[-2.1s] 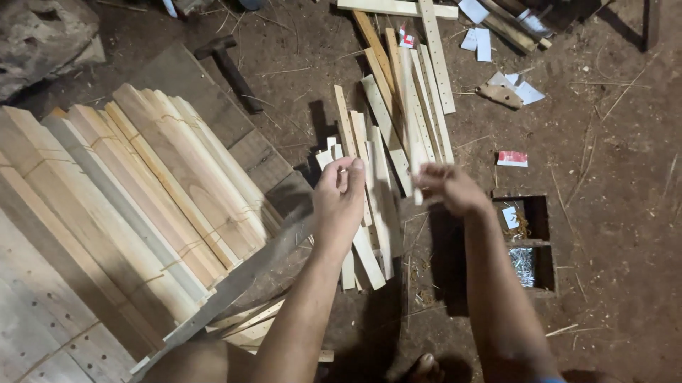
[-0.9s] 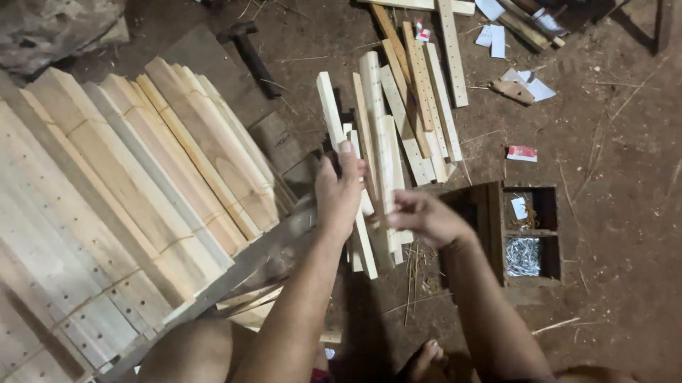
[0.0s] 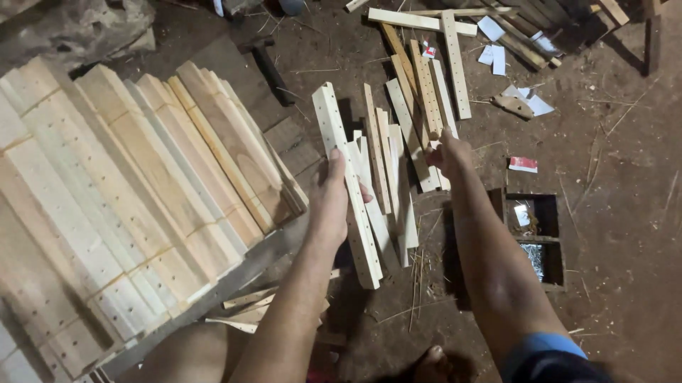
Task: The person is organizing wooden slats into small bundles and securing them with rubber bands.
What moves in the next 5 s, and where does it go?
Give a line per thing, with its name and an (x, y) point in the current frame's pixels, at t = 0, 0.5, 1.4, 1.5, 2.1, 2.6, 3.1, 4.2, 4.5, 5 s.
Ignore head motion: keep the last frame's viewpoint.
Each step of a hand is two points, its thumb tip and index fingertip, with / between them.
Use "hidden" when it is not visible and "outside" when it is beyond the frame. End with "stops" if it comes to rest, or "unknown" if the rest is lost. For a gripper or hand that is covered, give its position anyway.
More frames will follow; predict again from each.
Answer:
bundle of drilled wooden slats: (348, 185) (339, 192) (325, 187) (325, 187) (322, 199) (300, 225) (303, 248) (320, 253) (310, 256) (309, 261)
left hand: (334, 152)/(351, 167) (352, 158)/(342, 175) (342, 167)/(327, 173) (342, 168)/(326, 175) (336, 176)/(323, 182) (313, 218)/(303, 205) (302, 235)/(305, 220) (335, 227)/(329, 206) (321, 225)/(314, 206) (333, 240)/(327, 230)
right hand: (447, 126)/(440, 140) (406, 204)/(404, 195) (383, 190)/(394, 187) (377, 196)/(387, 188) (400, 172)/(399, 179) (357, 317)/(348, 283) (368, 380)/(340, 292) (448, 224)/(445, 222) (433, 250)/(436, 250) (462, 267)/(460, 265)

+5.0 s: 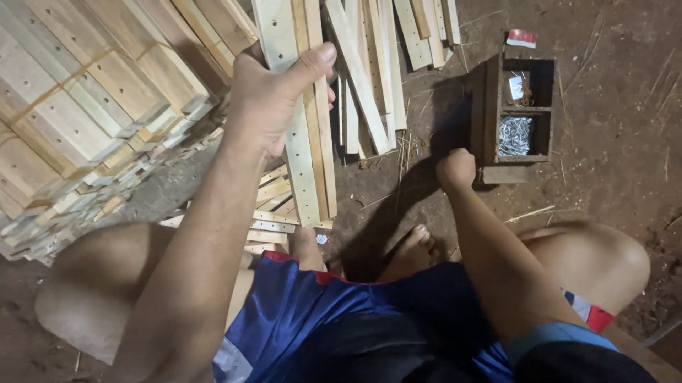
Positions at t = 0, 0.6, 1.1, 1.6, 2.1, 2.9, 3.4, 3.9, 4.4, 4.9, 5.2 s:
bundle of drilled wooden slats: (299, 90) (347, 118) (345, 139) (354, 141) (339, 129) (336, 84) (251, 29) (428, 92) (365, 107) (363, 66) (352, 85)
yellow rubber band: hidden (418, 93) (406, 93) (414, 97) (405, 78) (337, 64) outside (383, 95) (333, 194) (352, 166) (338, 175)
left hand: (326, 59)/(319, 56) (387, 104)/(366, 95) (381, 131)/(378, 137) (376, 163)/(367, 150) (382, 137)/(372, 134) (378, 89)/(355, 77) outside (60, 13)/(362, 36) (384, 74)/(376, 110) (381, 27)/(378, 66) (384, 90)/(353, 114)
right hand: (451, 165)/(448, 165) (431, 100)/(430, 99) (423, 80)/(417, 80) (429, 106)/(402, 87) (448, 71)/(439, 81) (408, 87)/(391, 81) (513, 69)/(420, 48) outside/(542, 17) (484, 5)/(468, 24) (451, 136)/(453, 139) (454, 127)/(449, 126)

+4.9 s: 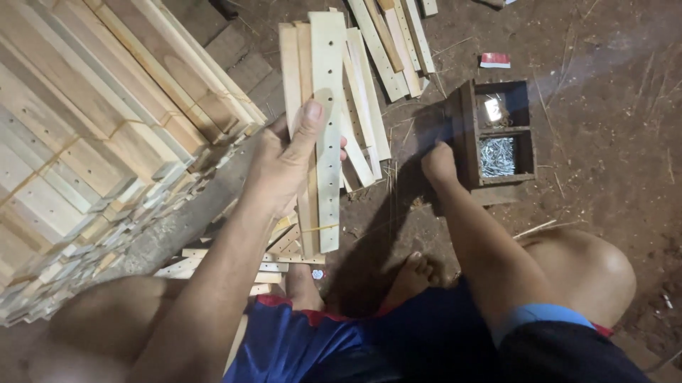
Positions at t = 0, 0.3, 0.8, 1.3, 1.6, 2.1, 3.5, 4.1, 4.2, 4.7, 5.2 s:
bundle of drilled wooden slats: (315, 133) (311, 146) (277, 192) (271, 277) (306, 239) (246, 252) hidden hidden outside outside (114, 173)
yellow rubber band: (320, 228) (313, 232) (308, 255) (288, 301) (292, 294) (299, 281) (333, 175) (346, 215) (344, 208) (302, 224) hidden
yellow rubber band: hidden hidden (377, 100) (367, 179) (382, 172) (364, 158) (21, 120) (50, 169) (69, 155) (62, 102) (154, 30)
left hand: (321, 103)/(333, 126) (342, 148)/(320, 168) (338, 166)/(324, 146) (345, 217)/(346, 202) (352, 241)/(327, 202) (327, 178)/(335, 155) outside/(20, 64) outside outside (140, 123)/(131, 76) (217, 131)/(174, 85)
right hand: (434, 155)/(436, 157) (434, 149)/(429, 148) (398, 103)/(396, 110) (391, 118)/(400, 160) (403, 120)/(363, 121) (400, 143)/(392, 155) (396, 133)/(354, 116) (412, 143)/(371, 114) (412, 104)/(345, 104) (298, 253)/(303, 227) (275, 193)/(288, 170)

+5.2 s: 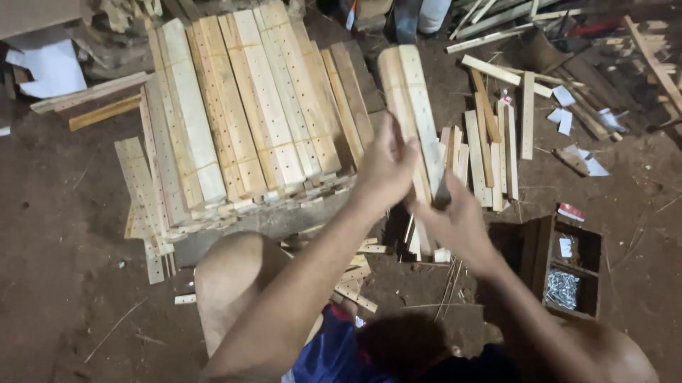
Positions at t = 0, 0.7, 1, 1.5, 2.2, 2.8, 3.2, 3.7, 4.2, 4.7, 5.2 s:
bundle of drilled wooden slats: (416, 133) (364, 96) (372, 89) (386, 99) stops
bundle of drilled wooden slats: hidden hidden hidden hidden (432, 174) (409, 171) (411, 170) (417, 169) (429, 165) (423, 155) (414, 171)
left hand: (425, 144)/(393, 115) (410, 139)/(391, 128) (407, 115)/(391, 132) (406, 117)/(389, 120) (450, 171)/(440, 176) (426, 151)/(414, 165) (428, 149)/(418, 164) (432, 141)/(425, 161) (447, 146)/(433, 154) (426, 125)/(430, 141) (435, 136)/(425, 161)
right hand: (407, 205)/(422, 194) (372, 131)/(371, 124) (405, 150)/(380, 161) (444, 205)/(445, 196) (445, 192)/(436, 209) (453, 209)/(460, 211) (422, 213)/(430, 218) (462, 192)/(454, 197) (426, 207)/(417, 204) (464, 196)/(466, 196) (463, 190)/(461, 192)

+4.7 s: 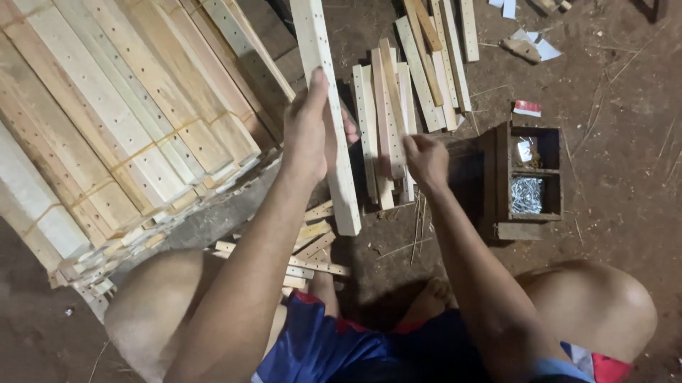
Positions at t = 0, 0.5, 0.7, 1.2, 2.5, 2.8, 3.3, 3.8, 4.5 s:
bundle of drilled wooden slats: (328, 112) (324, 135) (328, 128) (319, 107) (328, 128) (334, 131) (338, 147) (360, 153) (362, 156)
left hand: (317, 74)/(336, 91) (335, 85)/(338, 116) (336, 82)/(338, 106) (336, 75)/(320, 85) (342, 92)/(327, 102) (374, 90)/(327, 104) (340, 113)/(331, 123) (387, 131)/(349, 134) (389, 147)/(346, 134)
right hand: (405, 139)/(408, 137) (406, 130)/(406, 131) (398, 130)/(388, 129) (360, 185)/(350, 180) (397, 164)/(392, 166) (369, 216)/(364, 205) (360, 208)/(361, 205) (437, 198)/(443, 195) (435, 196)/(442, 188)

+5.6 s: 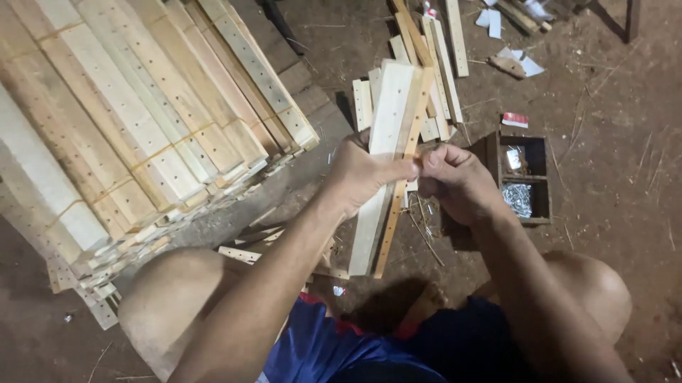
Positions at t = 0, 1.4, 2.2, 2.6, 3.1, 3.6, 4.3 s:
bundle of drilled wooden slats: (389, 165) (356, 163) (364, 188) (359, 185) (369, 201) (369, 175) (370, 151)
yellow rubber band: (418, 163) (393, 166) (396, 181) (411, 167) (432, 158) (435, 146) (372, 138)
left hand: (419, 169)/(404, 152) (386, 174)/(365, 165) (391, 186)/(384, 173) (384, 207)/(385, 181) (380, 233)/(375, 195) (391, 155)/(389, 160) (375, 155)/(373, 134)
right hand: (426, 156)/(431, 170) (407, 157)/(405, 173) (403, 152)/(397, 165) (439, 134)/(435, 154) (450, 140)/(425, 138) (456, 128)/(458, 148) (407, 169)/(406, 137)

